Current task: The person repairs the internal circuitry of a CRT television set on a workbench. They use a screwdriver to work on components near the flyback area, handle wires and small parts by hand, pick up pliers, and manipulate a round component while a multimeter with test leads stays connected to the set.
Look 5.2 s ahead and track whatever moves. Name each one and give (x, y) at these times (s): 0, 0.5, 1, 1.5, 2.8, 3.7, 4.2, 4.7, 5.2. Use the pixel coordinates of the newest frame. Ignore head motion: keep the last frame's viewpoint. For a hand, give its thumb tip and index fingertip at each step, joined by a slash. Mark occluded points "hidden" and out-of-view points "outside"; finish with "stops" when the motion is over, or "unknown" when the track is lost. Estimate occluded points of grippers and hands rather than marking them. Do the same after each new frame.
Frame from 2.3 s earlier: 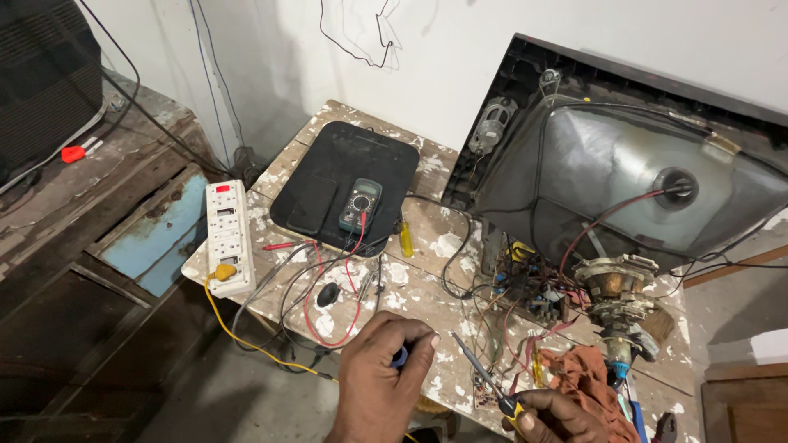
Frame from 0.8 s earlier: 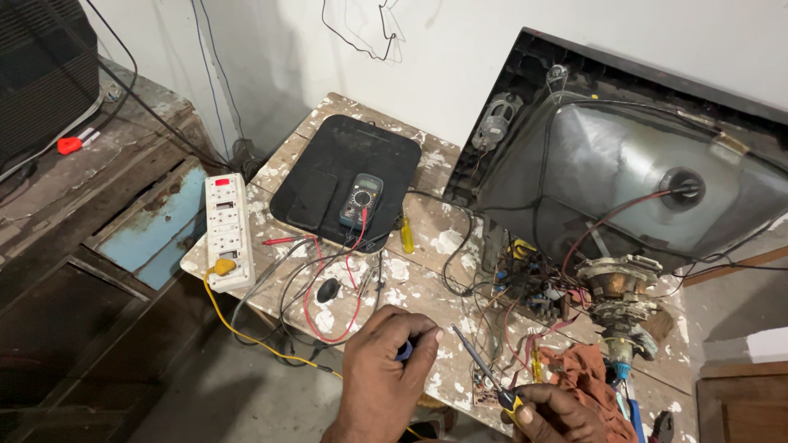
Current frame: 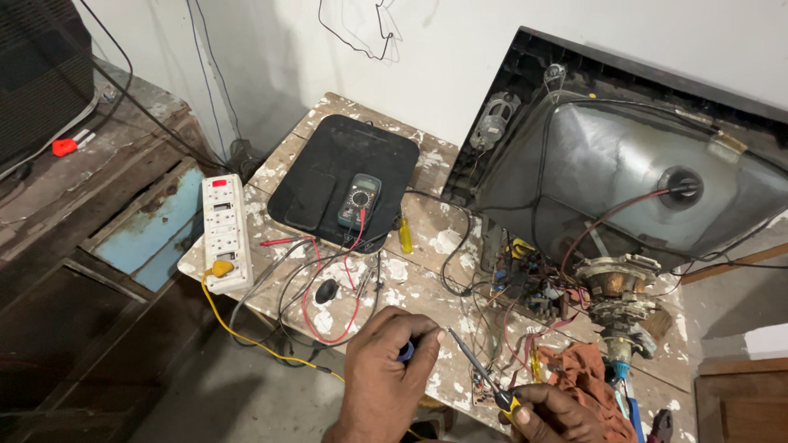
yellow-handled soldering iron: (504, 399) (504, 409) outside outside (518, 340) (545, 363) (549, 366) (549, 371) (549, 374)
thin red wire: (506, 322) (506, 322) (506, 322) (506, 322) hidden (489, 311) (497, 309) stops
left hand: (433, 336)/(429, 329) (414, 340)/(412, 318) (400, 347)/(407, 329) (534, 414)/(545, 395) (451, 274)/(453, 268) (474, 304)/(473, 302) (481, 307)/(480, 308) stops
right hand: (521, 407)/(520, 396) (522, 417)/(520, 406) outside outside (538, 351)/(538, 338) (550, 379)/(555, 363) (554, 382)/(566, 369) (553, 390)/(566, 375) (556, 392)/(568, 380)

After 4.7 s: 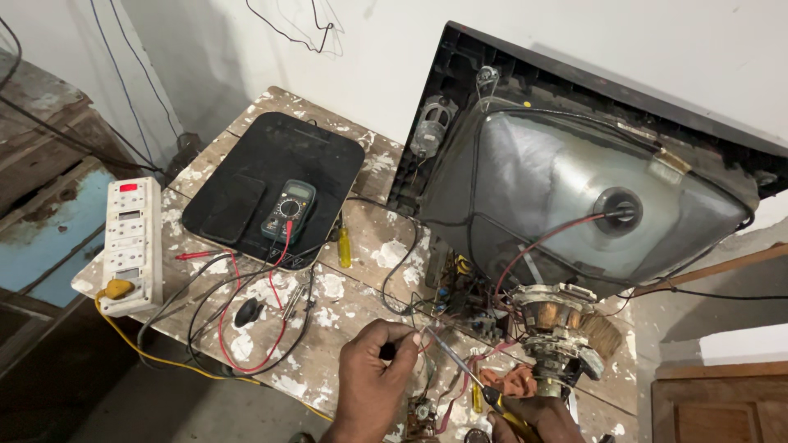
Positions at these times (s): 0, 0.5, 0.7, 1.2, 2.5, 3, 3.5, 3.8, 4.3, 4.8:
right hand: (496, 417)/(510, 401) (499, 418)/(512, 405) (501, 418)/(513, 405) (502, 424)/(500, 401) (503, 410)/(512, 397) (498, 421)/(495, 406) (500, 416)/(513, 404) stops

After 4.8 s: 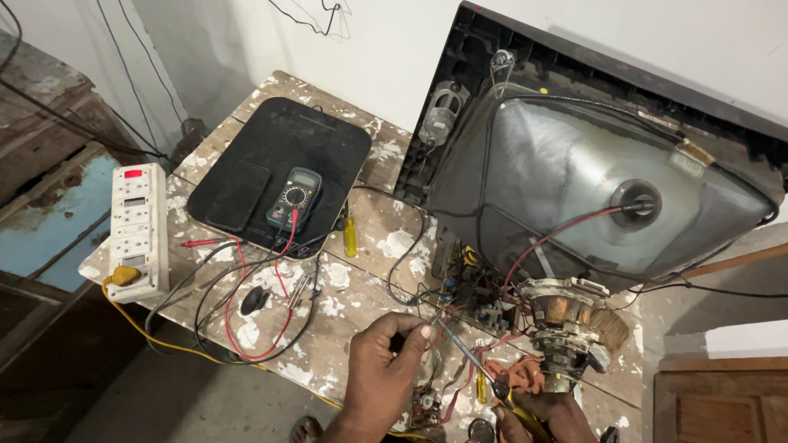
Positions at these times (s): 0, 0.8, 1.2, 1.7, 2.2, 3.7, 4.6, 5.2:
thin red wire: (437, 340) (438, 350) (438, 351) (438, 351) (438, 351) (437, 350) (439, 319) (439, 321)

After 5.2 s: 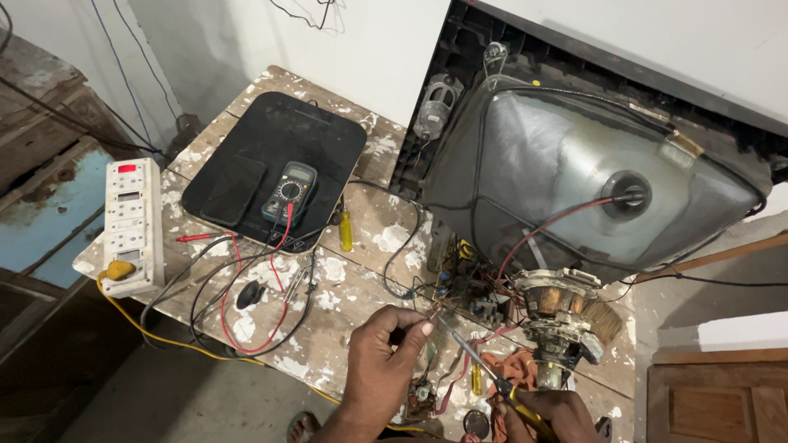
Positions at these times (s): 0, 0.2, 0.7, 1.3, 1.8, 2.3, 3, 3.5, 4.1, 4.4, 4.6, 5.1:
yellow-handled soldering iron: (505, 388) (501, 386) (499, 386) (511, 363) (479, 330) (482, 323) (481, 312) (481, 314) (508, 313) (490, 312) (491, 316) (493, 338)
thin red wire: (433, 313) (434, 313) (434, 337) (437, 332) (440, 333) (442, 334) (440, 341) (441, 341) (439, 341) (435, 334) stops
left hand: (427, 328)/(425, 325) (428, 327)/(427, 326) (422, 325)/(427, 332) (428, 340)/(430, 342) (438, 349)/(436, 349) (439, 342)/(437, 349) (433, 339)/(440, 350) (435, 340)/(440, 350) (423, 338)/(429, 345) (419, 328)/(426, 330) stops
right hand: (510, 404)/(524, 398) (508, 405)/(522, 398) (508, 402)/(520, 398) (474, 388)/(481, 354) (452, 348)/(458, 332) (454, 346)/(460, 329) (450, 340)/(455, 324) (451, 335)/(457, 325) (482, 322)/(488, 310) (458, 340)/(467, 328) (459, 344)/(466, 332) (452, 367)/(465, 352)

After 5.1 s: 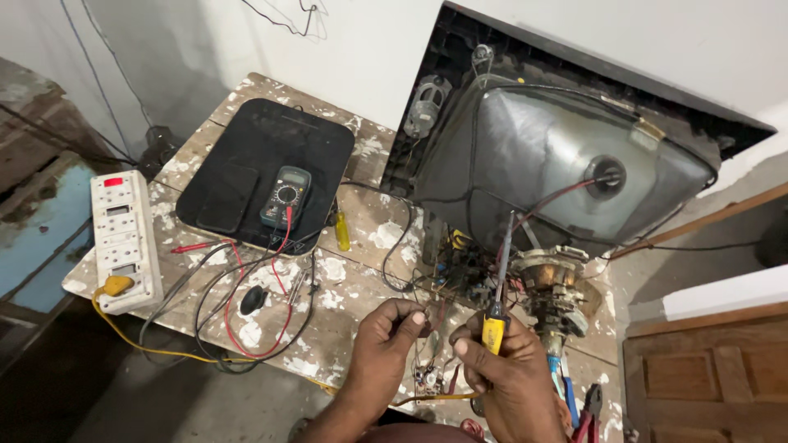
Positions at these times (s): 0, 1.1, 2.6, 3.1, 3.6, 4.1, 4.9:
yellow-handled soldering iron: (495, 314) (493, 295) (494, 357) stops
thin red wire: (438, 320) (458, 326) (435, 331) stops
left hand: (421, 316)/(428, 316) (448, 329)/(446, 319) (418, 308)/(423, 305) (420, 310)/(423, 306) (418, 312)/(422, 306) (421, 310)/(424, 306) (426, 311)/(426, 308)
right hand: (460, 344)/(470, 330) (467, 319)/(474, 311) (504, 372)/(511, 360) (506, 378)/(502, 366) (506, 371)/(516, 359) (510, 373)/(517, 361) (509, 379)/(517, 364)

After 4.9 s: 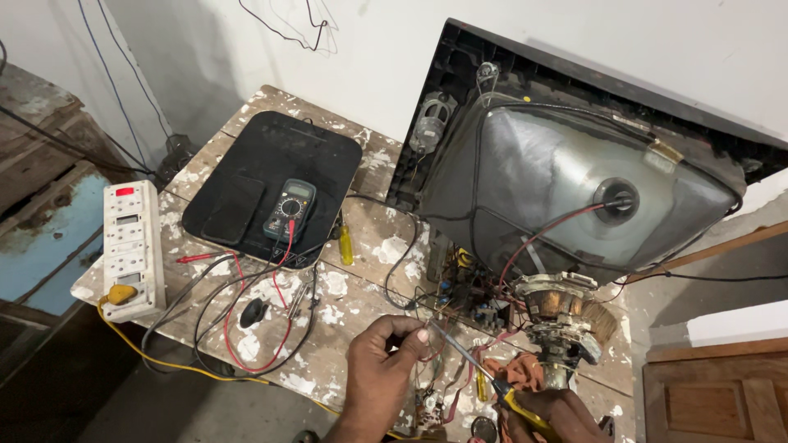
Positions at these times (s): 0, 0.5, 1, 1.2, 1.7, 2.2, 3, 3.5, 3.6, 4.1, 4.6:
yellow-handled soldering iron: (501, 386) (501, 389) (500, 389) (501, 389) (495, 390) (497, 389) (508, 388) outside outside outside (474, 426)
thin red wire: (437, 353) (437, 354) (436, 355) (436, 355) (442, 355) (442, 357) (442, 357) (401, 377) (404, 378) (388, 360) (412, 375)
left hand: (426, 334)/(426, 331) (425, 337)/(424, 332) (423, 338)/(426, 332) (421, 336)/(426, 331) (418, 333)/(425, 329) (419, 334)/(427, 331) (408, 332)/(414, 329) (365, 352)/(371, 344) (358, 359)/(365, 349) (353, 365)/(359, 361) (390, 383)/(390, 377)
right hand: (513, 409)/(522, 393) (514, 409)/(523, 395) (512, 409)/(521, 396) (512, 407)/(522, 393) (509, 403)/(516, 392) (512, 406)/(519, 395) (520, 405)/(528, 397) outside outside outside (466, 438)/(478, 415)

